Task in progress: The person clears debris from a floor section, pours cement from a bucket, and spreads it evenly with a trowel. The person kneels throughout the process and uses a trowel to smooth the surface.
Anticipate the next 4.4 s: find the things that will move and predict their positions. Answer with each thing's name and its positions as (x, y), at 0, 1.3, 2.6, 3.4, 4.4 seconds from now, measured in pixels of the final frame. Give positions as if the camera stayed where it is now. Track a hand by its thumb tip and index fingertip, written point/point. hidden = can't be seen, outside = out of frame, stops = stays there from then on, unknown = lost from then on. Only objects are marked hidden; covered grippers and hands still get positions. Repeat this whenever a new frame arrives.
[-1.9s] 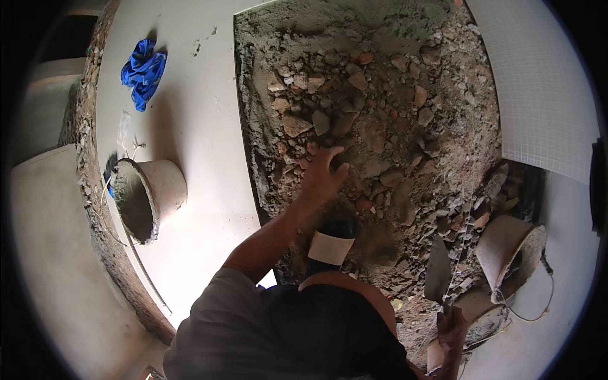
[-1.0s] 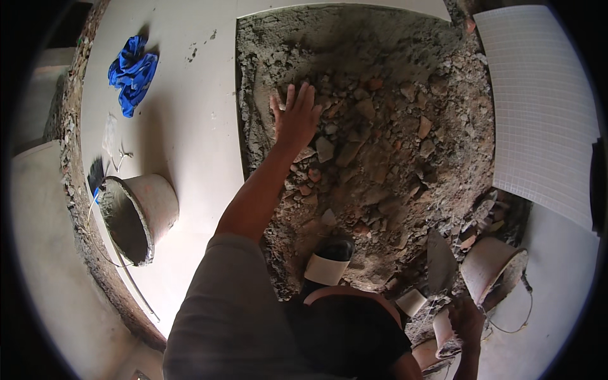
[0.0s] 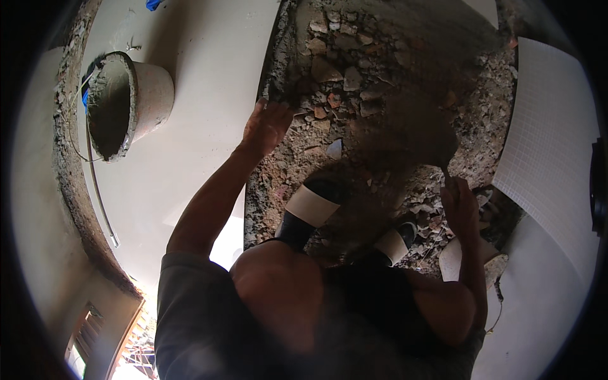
trowel with wooden handle: (441, 157) (409, 222) (410, 231) (407, 233) (412, 229)
left hand: (282, 126)/(289, 113) (359, 118)/(353, 102) (420, 160)/(437, 154) (451, 211)/(466, 190) (471, 215)/(481, 191)
right hand: (443, 191)/(451, 181) (406, 250)/(410, 247) (402, 253)/(401, 249) (398, 255)/(398, 250) (410, 246)/(408, 242)

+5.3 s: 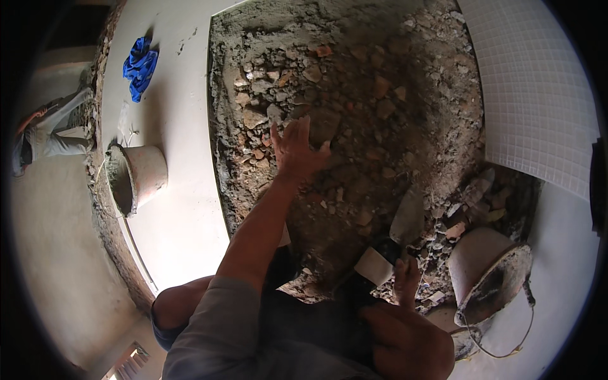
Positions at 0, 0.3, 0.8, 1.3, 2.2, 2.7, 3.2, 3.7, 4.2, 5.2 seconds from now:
trowel with wooden handle: (406, 235) (403, 233) (399, 240) (407, 225) (370, 126) (339, 111) (322, 144) (327, 136) (378, 101) (301, 124)
large flat rubble slab: hidden hidden hidden hidden hidden hidden hidden (278, 192) (257, 176) (247, 154)
gray-brown stone chunk: (321, 125) (327, 123) (386, 145) (407, 186) hidden hidden hidden hidden hidden hidden
left hand: (325, 143)/(308, 116) (325, 119)/(313, 103) (399, 129)/(379, 122) (415, 194)/(412, 174) (309, 167)/(299, 148) (283, 184)/(262, 172) (304, 184)/(289, 165) (283, 197)/(276, 185) (236, 175)/(238, 174) (214, 166)/(220, 159)
right hand: (398, 262)/(402, 259) (396, 260)/(403, 254) (394, 267)/(400, 259) (398, 250)/(406, 237) (373, 160)/(378, 152) (338, 162)/(337, 143) (341, 176)/(344, 162) (351, 160)/(353, 143) (377, 138)/(385, 135) (320, 148)/(322, 144)

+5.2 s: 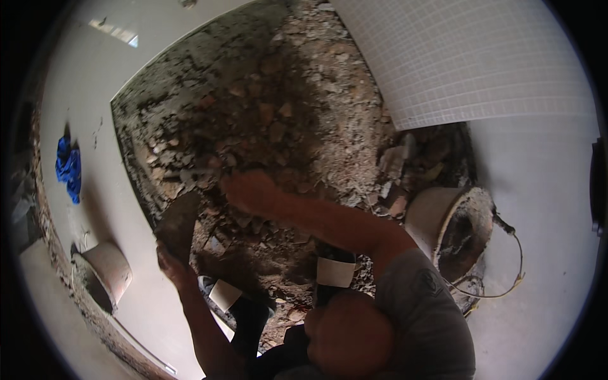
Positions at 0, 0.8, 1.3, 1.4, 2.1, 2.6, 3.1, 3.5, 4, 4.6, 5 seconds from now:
trowel with wooden handle: (211, 178) (278, 211) (278, 211) (278, 211) (294, 194) (220, 139) (251, 125) (271, 124) (263, 148) (246, 182) (251, 159)
large flat rubble slab: (179, 223) (348, 205) (414, 142) stops
left hand: (157, 244)/(161, 235) (327, 180)/(325, 182) (263, 185)/(266, 183) (261, 187)/(264, 185) (221, 195)/(206, 187) (213, 167)/(201, 156) (221, 146)/(210, 131) (187, 134)/(165, 126) (179, 204)/(163, 200) (233, 232)/(209, 221) (247, 237)/(224, 222)
right hand: (235, 192)/(237, 188) (384, 225)/(379, 210) (420, 172)/(425, 174) (428, 165)/(432, 165) (314, 230)/(321, 211) (258, 153)/(251, 129) (280, 159)/(286, 134) (306, 166)/(314, 141) (302, 183)/(305, 167) (283, 196)/(272, 180) (293, 180)/(294, 170)

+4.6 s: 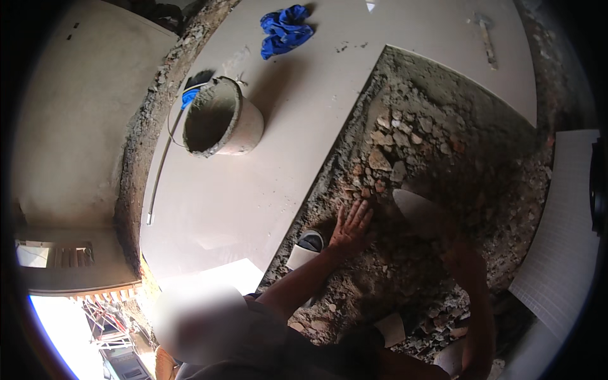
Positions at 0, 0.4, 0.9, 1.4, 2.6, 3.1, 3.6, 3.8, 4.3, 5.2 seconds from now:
trowel with wooden handle: (437, 226) (439, 211) (465, 227) (421, 261) (445, 307) (440, 314) (433, 283) (389, 300) (392, 304) (392, 304)
mortar bucket with wrapped handle grip: (456, 361) (456, 361) (456, 361) (456, 361) (456, 361) (456, 361) (456, 361) (456, 361) (456, 361) (462, 328)
rectangular broken brick piece: hidden hidden (373, 226) (362, 220) (444, 210) (437, 141) stops
left hand: (374, 235)/(370, 210) (371, 246)/(372, 220) (376, 241)/(370, 214) (372, 228)/(356, 208) (442, 223)/(445, 194) (441, 166)/(434, 135) (400, 163)/(403, 156) (392, 140)/(396, 123) (381, 194)/(388, 177) (459, 271)/(463, 291)
right hand: (444, 260)/(447, 243) (445, 253)/(448, 247) (458, 269)/(469, 259) (433, 282)/(441, 279) (429, 332)/(434, 329) (418, 339)/(420, 338) (421, 315)/(427, 311) (381, 321)/(387, 319) outside unknown

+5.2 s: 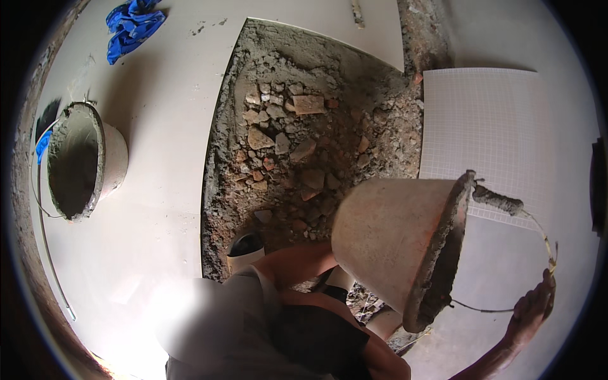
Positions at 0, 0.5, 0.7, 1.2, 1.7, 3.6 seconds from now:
mortar bucket with wrapped handle grip: (404, 247) (348, 86) (323, 131) (383, 128) (295, 134) hidden
left hand: (371, 207)/(381, 220) (300, 28)/(260, 26) (329, 94)/(286, 73) (444, 93)/(416, 56) (243, 78)/(236, 65) (401, 105)/(386, 98)
right hand: (547, 285)/(545, 273) (422, 164)/(404, 160) (355, 178)/(343, 180) (380, 187)/(370, 185) (346, 160)/(338, 160) outside

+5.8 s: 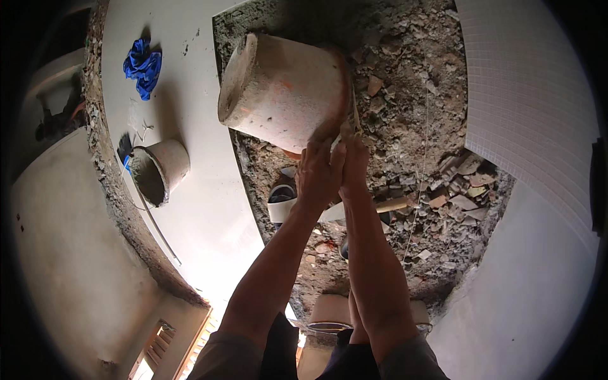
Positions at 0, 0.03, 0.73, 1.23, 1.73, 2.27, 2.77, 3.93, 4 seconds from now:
mortar bucket with orange rim: (285, 95) (290, 94) (305, 93) outside (366, 13) (363, 21) (497, 206) (422, 302) (422, 302)
left hand: (333, 153)/(322, 139) (344, 152)/(336, 141) (236, 76)/(241, 60) unknown
right hand: (350, 134)/(343, 149) (348, 129)/(343, 144) (366, 129)/(364, 142) (499, 27)/(471, 39) (424, 59)/(412, 72) (411, 67)/(399, 80) (502, 302)/(494, 298) (416, 263)/(437, 260) (404, 246)/(419, 235)

